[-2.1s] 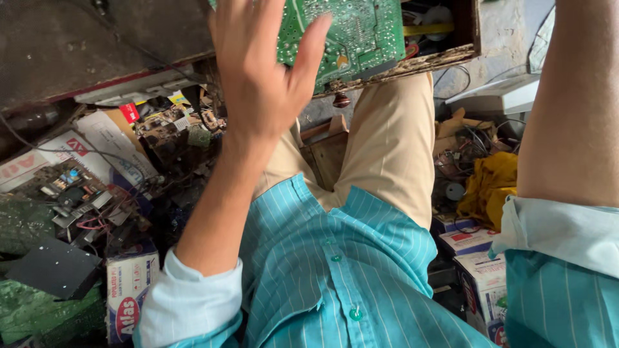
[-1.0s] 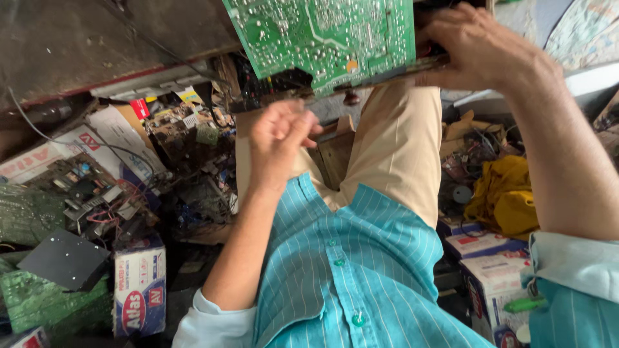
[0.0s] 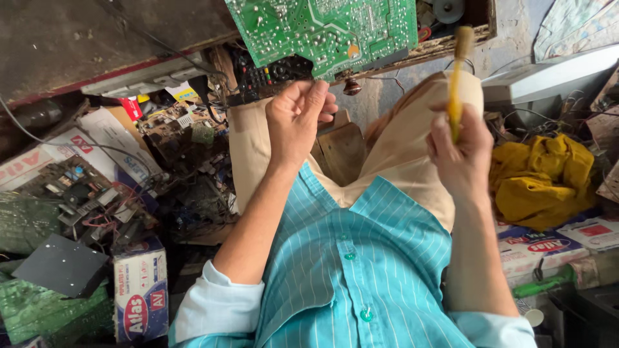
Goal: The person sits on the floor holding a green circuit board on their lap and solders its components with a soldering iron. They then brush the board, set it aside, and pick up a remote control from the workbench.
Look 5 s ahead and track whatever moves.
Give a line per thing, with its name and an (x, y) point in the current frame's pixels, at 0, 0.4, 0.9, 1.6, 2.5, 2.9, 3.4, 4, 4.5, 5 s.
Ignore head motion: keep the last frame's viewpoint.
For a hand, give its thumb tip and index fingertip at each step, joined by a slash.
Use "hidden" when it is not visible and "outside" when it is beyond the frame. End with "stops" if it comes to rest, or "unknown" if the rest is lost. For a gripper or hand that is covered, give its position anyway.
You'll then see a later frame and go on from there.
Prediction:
green circuit board: (325, 26) (326, 33) (326, 32) (331, 36) (342, 41) (344, 34) (343, 9) (345, 24) (342, 8) (319, 8)
yellow toothbrush: (457, 85) (422, 44) (375, 48) (394, 57) (399, 40) (399, 38) (398, 74) (396, 42) (399, 82) (380, 31)
left hand: (322, 86)/(328, 93) (316, 84)/(265, 60) (321, 83)/(246, 44) (327, 81)/(251, 36) (340, 82)/(257, 42) (341, 82)/(256, 44) (341, 83)/(256, 43) (341, 84)/(256, 42) (337, 88)/(254, 47) (322, 91)/(246, 47)
right hand: (444, 119)/(435, 109) (423, 85)/(428, 62) (391, 76)/(391, 53) (404, 103)/(406, 79) (398, 92)/(402, 67) (400, 87)/(403, 60) (401, 104)/(405, 75) (397, 101)/(400, 72) (406, 124)/(408, 94) (391, 65)/(383, 42)

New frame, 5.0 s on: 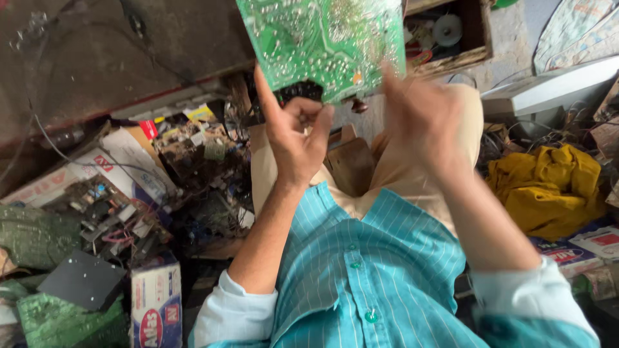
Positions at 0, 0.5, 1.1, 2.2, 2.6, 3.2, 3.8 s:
green circuit board: (324, 41) (322, 41) (336, 51) (330, 61) (326, 61) (323, 54) (323, 62)
yellow toothbrush: (379, 53) (393, 49) (408, 43) (402, 75) (384, 74) (389, 98) (387, 75)

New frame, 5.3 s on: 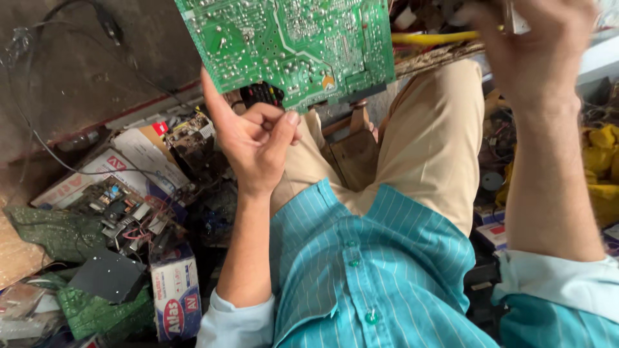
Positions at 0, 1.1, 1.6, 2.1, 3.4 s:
screwdriver with amber handle: hidden hidden (487, 55) (438, 39) (424, 26)
left hand: (288, 114)/(204, 68) (297, 116)/(211, 73) (302, 115)/(215, 80) (295, 117)/(211, 79) (299, 115)/(216, 76)

